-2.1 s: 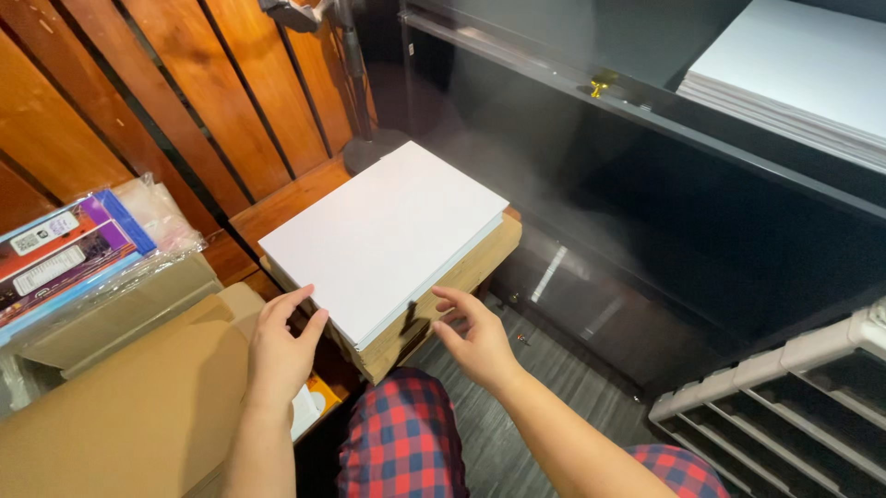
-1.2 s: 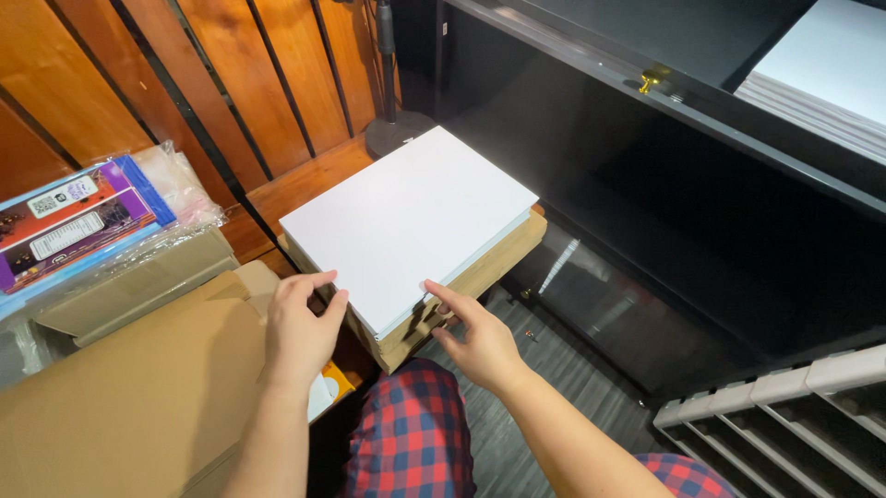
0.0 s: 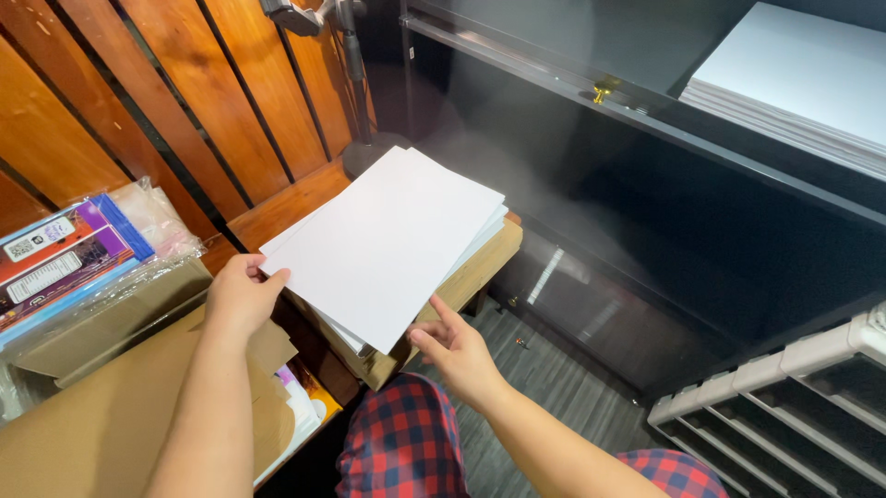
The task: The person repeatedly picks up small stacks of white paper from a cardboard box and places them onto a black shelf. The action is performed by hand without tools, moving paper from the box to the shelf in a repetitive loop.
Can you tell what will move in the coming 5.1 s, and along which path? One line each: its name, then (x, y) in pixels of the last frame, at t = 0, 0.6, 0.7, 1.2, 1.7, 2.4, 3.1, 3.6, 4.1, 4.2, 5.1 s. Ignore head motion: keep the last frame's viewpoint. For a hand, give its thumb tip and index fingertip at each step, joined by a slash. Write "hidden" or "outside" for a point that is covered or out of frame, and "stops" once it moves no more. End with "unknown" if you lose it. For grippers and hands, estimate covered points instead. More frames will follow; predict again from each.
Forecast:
thin stack of white paper: (386, 243) (389, 242) (388, 241) (389, 237) (395, 243) (393, 241) (576, 99) (811, 66) (835, 89) (835, 88) (845, 78)
left hand: (288, 276)/(260, 265) (310, 318)/(280, 309) (311, 323)/(284, 312) (307, 323)/(295, 315) (319, 329)/(314, 326) (326, 327)/(311, 304) (485, 200)/(453, 150) (688, 118)/(658, 80) (720, 120)/(691, 87) (717, 122)/(687, 90) (705, 106)/(701, 81)
right hand: (415, 335)/(435, 295) (455, 319)/(460, 282) (459, 317)/(462, 283) (456, 313)/(461, 277) (477, 296)/(483, 266) (484, 292)/(477, 267) (699, 206)/(702, 173) outside outside outside outside

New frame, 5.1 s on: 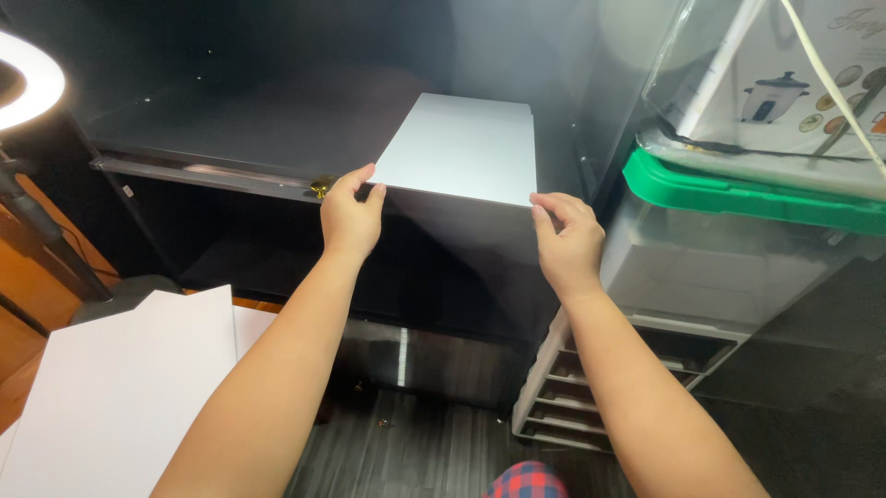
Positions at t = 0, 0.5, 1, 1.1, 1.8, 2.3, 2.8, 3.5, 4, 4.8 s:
left hand: (381, 188)/(372, 169) (393, 171)/(385, 158) (393, 169)/(386, 157) (394, 170)/(386, 157) (389, 179)/(386, 159) (359, 278)/(351, 241) outside outside outside outside
right hand: (535, 207)/(533, 199) (536, 187)/(534, 177) (535, 185)/(533, 175) (535, 185)/(533, 176) (537, 186)/(534, 177) (524, 223)/(526, 212) (375, 338)/(370, 333) (233, 475)/(252, 425) (216, 485)/(238, 419) (211, 491)/(237, 419)

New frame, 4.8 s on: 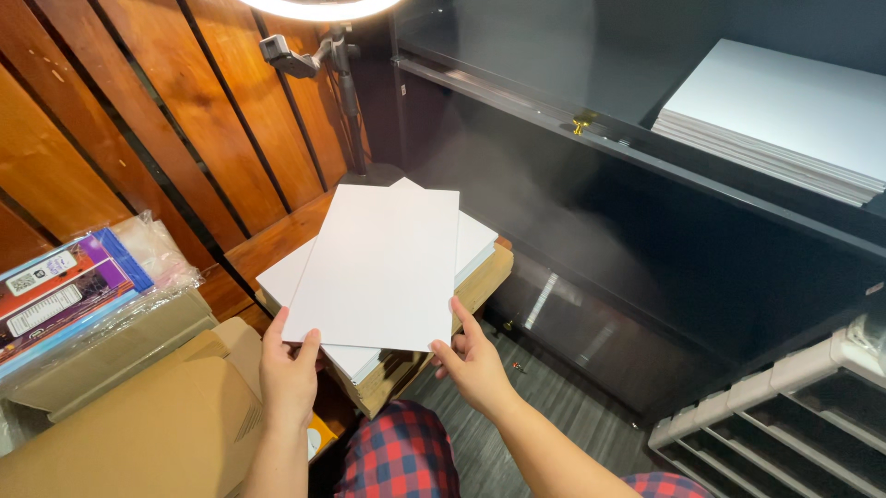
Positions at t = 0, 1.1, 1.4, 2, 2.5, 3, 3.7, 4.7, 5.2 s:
thin stack of white paper: (382, 264) (374, 264) (375, 258) (374, 257) (373, 256) (383, 232) (662, 92) (783, 116) (798, 110)
left hand: (313, 332)/(283, 310) (321, 352)/(292, 334) (318, 347)/(300, 331) (298, 339)/(290, 324) (308, 343)/(299, 325) (311, 327)/(299, 305) (562, 144)/(544, 120) (672, 130)/(656, 115) (672, 134)/(670, 110)
right hand: (435, 343)/(457, 300) (453, 320)/(457, 297) (458, 308)/(460, 296) (483, 284)/(469, 283) (459, 305)/(453, 293) (486, 290)/(477, 272) (781, 190)/(788, 175) outside outside

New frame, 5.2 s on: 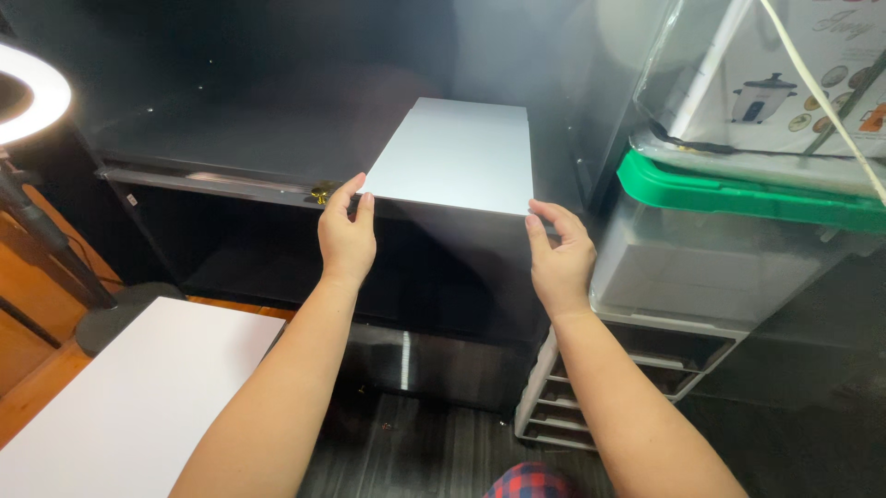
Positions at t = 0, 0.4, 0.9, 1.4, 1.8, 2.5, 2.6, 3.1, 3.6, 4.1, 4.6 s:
left hand: (369, 195)/(363, 175) (379, 183)/(377, 169) (388, 169)/(382, 159) (388, 168)/(381, 158) (390, 169)/(382, 158) (383, 167)/(377, 155) (370, 175)/(365, 162) (175, 399)/(177, 379) outside outside outside
right hand: (532, 216)/(534, 203) (532, 202)/(532, 193) (532, 184)/(531, 176) (533, 183)/(533, 177) (533, 183)/(532, 177) (539, 180)/(541, 167) (558, 178)/(560, 167) (466, 282)/(466, 274) (290, 413)/(284, 406) (181, 484)/(170, 463) outside/(157, 482)

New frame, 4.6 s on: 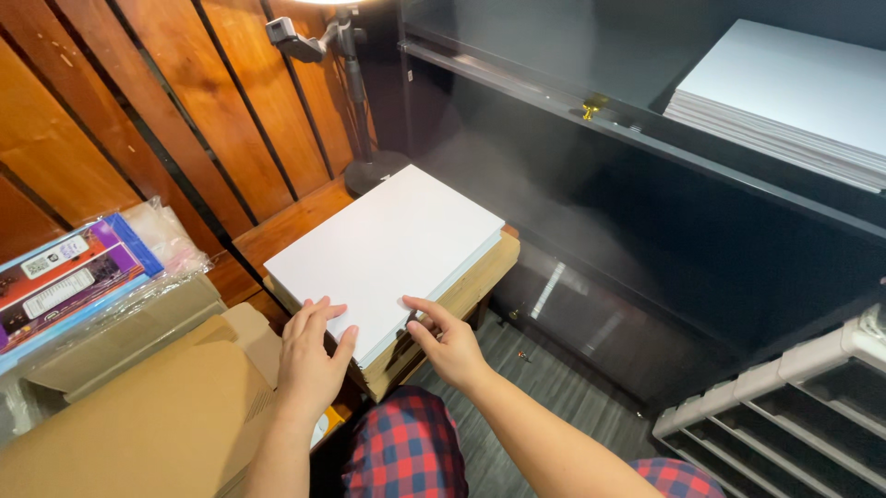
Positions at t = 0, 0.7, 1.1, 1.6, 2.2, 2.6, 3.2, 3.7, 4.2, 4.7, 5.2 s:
thin stack of white paper: (385, 257) (385, 257) (385, 257) (384, 256) (381, 259) (381, 261) (384, 260) (384, 260) (379, 263) (387, 248) (512, 165)
left hand: (350, 329)/(345, 310) (352, 327)/(345, 311) (312, 279)/(295, 266) (286, 276)/(265, 259) (279, 277)/(265, 271) (289, 299)/(279, 311) (326, 344)/(312, 334) (326, 342)/(308, 332) (325, 346)/(306, 323) (334, 332)/(315, 309) (466, 263)/(441, 216)
right hand: (412, 325)/(403, 303) (412, 352)/(404, 305) (408, 342)/(417, 306) (388, 364)/(405, 320) (394, 353)/(407, 326) (417, 342)/(429, 318) (455, 317)/(470, 283) (456, 315)/(468, 283) (461, 313)/(461, 301) (492, 301)/(485, 284) (663, 246)/(649, 218)

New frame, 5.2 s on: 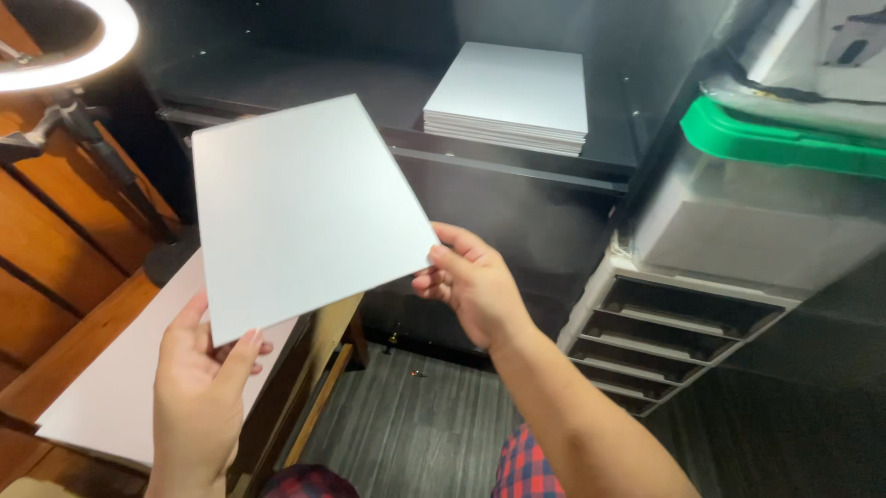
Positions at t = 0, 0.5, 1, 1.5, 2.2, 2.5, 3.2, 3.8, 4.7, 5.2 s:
thin stack of white paper: (302, 212) (461, 72) (516, 77) (516, 93) (517, 92) (521, 87) (521, 81) stops
left hand: (251, 333)/(215, 292) (380, 158)/(348, 126) (434, 120)/(408, 104) (434, 127)/(412, 115) (419, 123)/(423, 109) (430, 116)/(430, 106) (436, 108)/(433, 99) stops
right hand: (432, 252)/(419, 230) (565, 146)/(562, 130) (591, 130)/(587, 123) (577, 140)/(577, 141) (578, 151)/(579, 135) (586, 141)/(583, 128) (590, 132)/(586, 121) stops

